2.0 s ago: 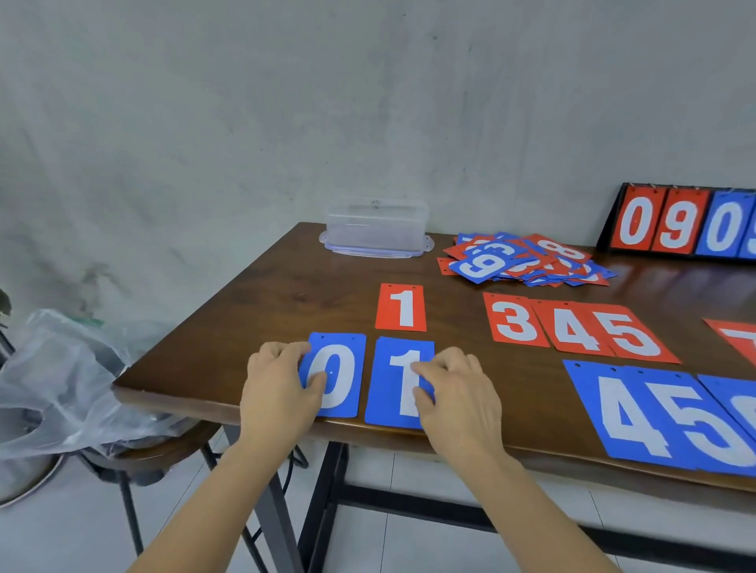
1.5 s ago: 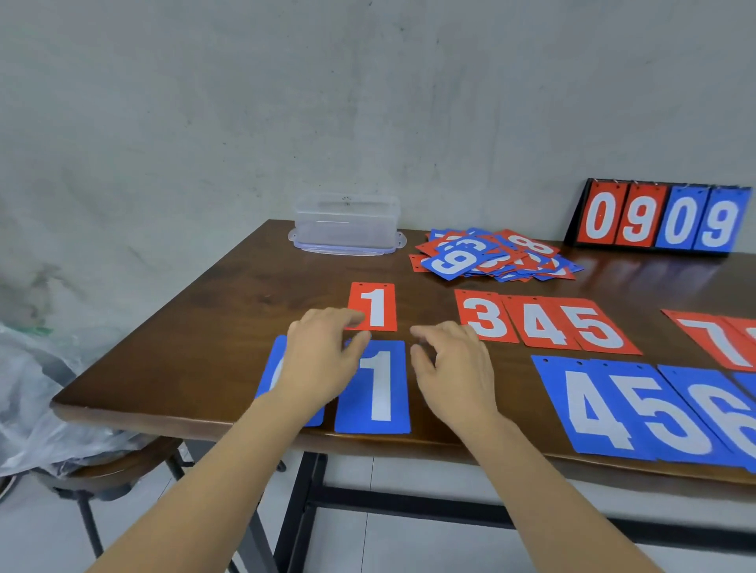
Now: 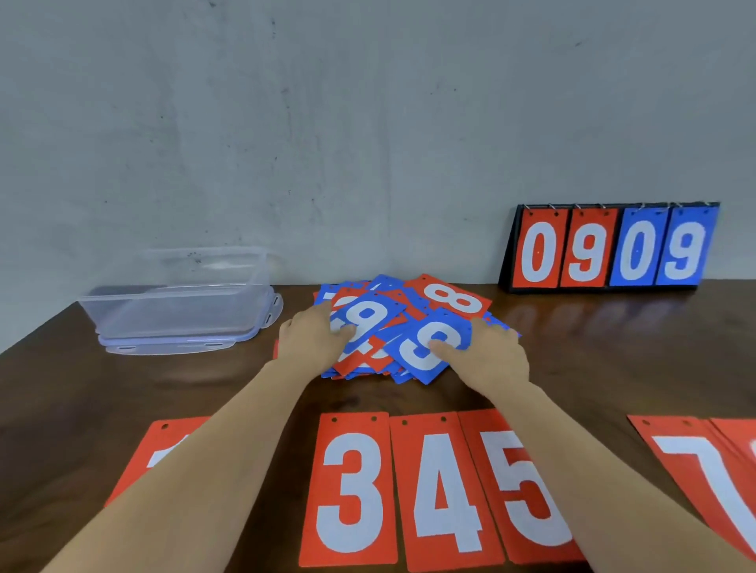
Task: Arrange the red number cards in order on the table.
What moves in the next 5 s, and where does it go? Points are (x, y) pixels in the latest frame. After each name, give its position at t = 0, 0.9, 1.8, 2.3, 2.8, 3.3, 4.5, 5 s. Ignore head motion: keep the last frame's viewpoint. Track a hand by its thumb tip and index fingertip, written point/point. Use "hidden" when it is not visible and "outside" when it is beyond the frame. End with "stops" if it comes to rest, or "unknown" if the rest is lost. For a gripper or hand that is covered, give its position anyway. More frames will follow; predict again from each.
blue 9 card: (428, 345) (444, 302) (476, 327) (543, 352) hidden hidden hidden hidden
blue 9 card: (365, 319) (406, 296) (489, 324) (547, 341) (647, 361) (687, 374) outside outside
red 5 card: hidden hidden (363, 319) (382, 285) (497, 401) (515, 465) (521, 481) (521, 481)
left hand: (352, 321)/(327, 299) (378, 301)/(381, 304) (354, 308)/(337, 290) (361, 277)/(361, 265) (468, 375)/(459, 381) (495, 446)/(466, 438) (739, 473)/(693, 435) outside/(715, 447)
right hand: (431, 339)/(472, 326) (458, 319)/(449, 319) (484, 322)/(493, 320) (540, 351)/(561, 341) (678, 382)/(700, 373) outside outside outside

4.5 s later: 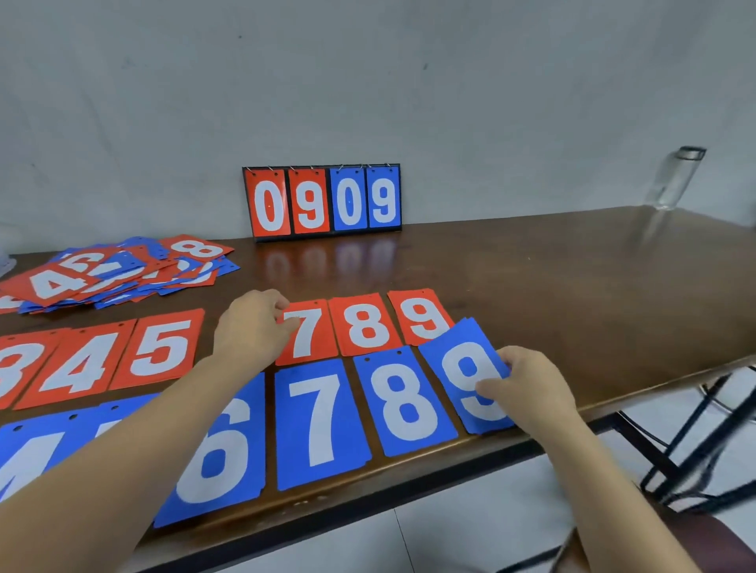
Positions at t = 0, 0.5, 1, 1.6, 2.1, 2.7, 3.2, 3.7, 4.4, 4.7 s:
red 4 card: (50, 285) (50, 285) (50, 285) (50, 285) (49, 278) (71, 296) (85, 294) (56, 282) (54, 259) (93, 258)
red 6 card: (80, 262) (80, 262) (80, 262) (80, 262) (80, 262) (80, 262) (127, 267) (144, 271) (163, 242) (183, 232)
left hand: (295, 314)/(282, 299) (306, 318)/(290, 302) (290, 332)/(267, 294) (118, 311)/(101, 280) (66, 282)/(53, 270) (37, 286)/(43, 268) (67, 290)/(39, 276) (36, 285)/(20, 284) (30, 258)/(29, 253) (76, 268)/(79, 262)
right hand: (481, 384)/(487, 376) (473, 380)/(472, 363) (340, 344)/(357, 299) (194, 301)/(216, 272) (83, 275)/(104, 254) (136, 264)/(157, 276) (124, 266)/(178, 246) (141, 271)/(187, 248) (181, 253)/(188, 260) (207, 240)/(201, 242)

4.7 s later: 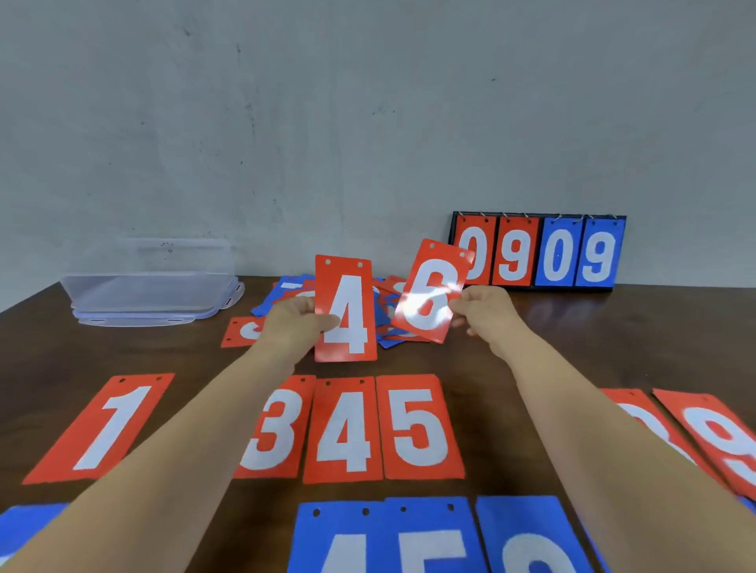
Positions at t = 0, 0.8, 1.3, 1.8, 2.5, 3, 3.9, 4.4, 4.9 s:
red 4 card: (345, 308) (343, 384) (335, 412) (347, 429) (347, 431) stops
red 6 card: (431, 291) (496, 402) (495, 421) (493, 432) (489, 439) (490, 432) stops
blue 4 card: (343, 320) (343, 320) (343, 320) (343, 320) (343, 320) (343, 320) (348, 322) (335, 312) (322, 274)
left hand: (335, 320)/(335, 313) (340, 386)/(308, 369) (327, 411)/(294, 386) (339, 416)/(330, 381) (334, 408)/(337, 384) (300, 330)/(302, 305) (339, 332)/(314, 306) (320, 319)/(301, 306) (314, 293)/(312, 291)
right hand: (450, 301)/(451, 305) (520, 399)/(519, 401) (512, 412)/(522, 412) (484, 432)/(478, 401) (461, 410)/(455, 379) (371, 335)/(382, 318) (392, 328)/(398, 314) (392, 327)/(400, 311) (360, 295)/(361, 303)

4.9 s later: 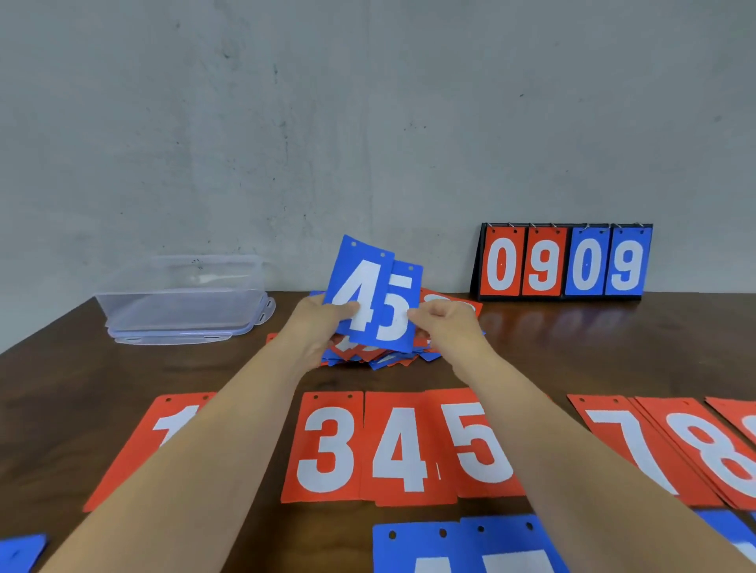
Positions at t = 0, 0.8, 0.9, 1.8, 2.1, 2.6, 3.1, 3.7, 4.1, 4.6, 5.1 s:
blue 4 card: (358, 287) (230, 408) (251, 435) (417, 559) (422, 571) outside stops
blue 5 card: (391, 306) (398, 346) (419, 360) (506, 538) (509, 540) outside stops
red 6 card: hidden (353, 323) (353, 323) (353, 323) (353, 323) (353, 323) (353, 323) (389, 332) (409, 337) (423, 336) (461, 314)
red 4 card: hidden hidden hidden (363, 342) (363, 342) (363, 342) (363, 342) (385, 353) (418, 348) (418, 348) (428, 338)
left hand: (359, 307)/(353, 304) (230, 424)/(222, 423) (249, 458)/(238, 456) outside outside/(383, 540) (411, 456)/(388, 398) (305, 355)/(295, 334) (329, 336)/(325, 317) (378, 341)/(382, 329) (372, 349)/(377, 329) (429, 347)/(393, 332)
right hand: (407, 307)/(408, 316) (442, 377)/(447, 393) (470, 400)/(471, 418) outside outside/(599, 568) (464, 460)/(485, 400) (364, 349)/(377, 314) (412, 354)/(408, 335) (405, 332)/(433, 349) (419, 345)/(447, 334) (467, 331)/(475, 326)

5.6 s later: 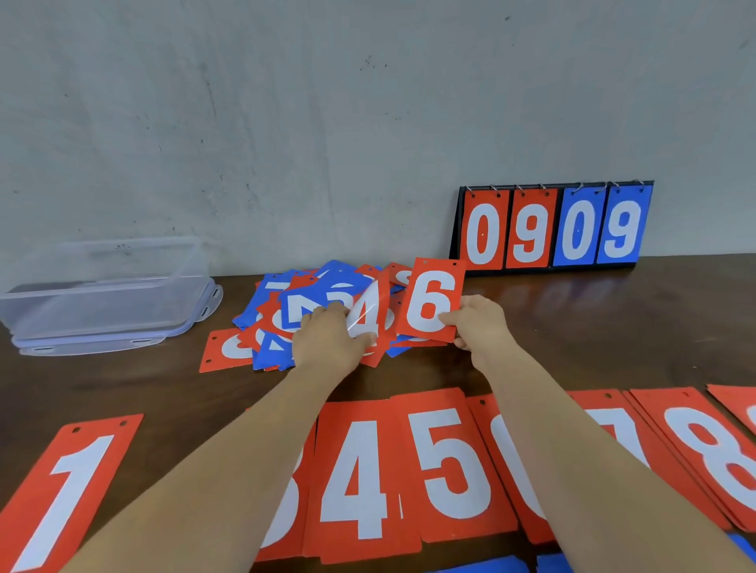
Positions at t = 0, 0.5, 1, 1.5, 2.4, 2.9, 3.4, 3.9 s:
red 6 card: (430, 300) (423, 301) (493, 347) (531, 431) (525, 440) (536, 435) stops
red 4 card: (369, 317) (334, 310) (338, 427) (351, 470) (370, 481) stops
left hand: (373, 333)/(342, 308) (306, 319)/(312, 311) (323, 399)/(308, 394) (331, 452)/(313, 447) (377, 493)/(376, 447) (382, 488)/(377, 439) (342, 360)/(338, 328) (311, 348)/(300, 333)
right hand: (439, 309)/(449, 301) (443, 294)/(447, 290) (525, 347)/(524, 351) (577, 449)/(572, 429) (550, 459)/(528, 435) (477, 459)/(462, 426) (423, 362)/(420, 334) (364, 343)/(376, 308)

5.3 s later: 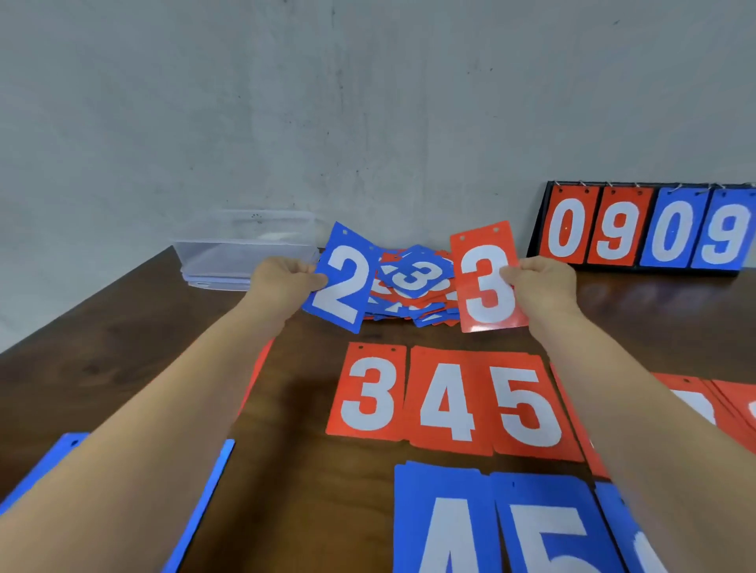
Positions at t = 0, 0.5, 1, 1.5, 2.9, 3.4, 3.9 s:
blue 2 card: (344, 278) (255, 361) (244, 472) (258, 511) (244, 542) hidden hidden
red 3 card: (488, 279) (409, 342) (378, 376) (363, 386) (367, 395) stops
blue 3 card: (416, 274) (416, 274) (416, 274) (416, 274) (416, 274) (416, 274) (442, 297)
left hand: (323, 279)/(318, 287) (220, 371)/(225, 364) (199, 484)/(196, 444) (208, 523)/(213, 457) (360, 361)/(364, 329) (382, 288)/(384, 257) (391, 276)/(387, 270)
right hand: (502, 265)/(505, 265) (428, 329)/(440, 329) (387, 359)/(411, 351) (378, 374)/(401, 347) (395, 352)/(404, 324) (392, 302)/(409, 280) (455, 300)/(461, 310)

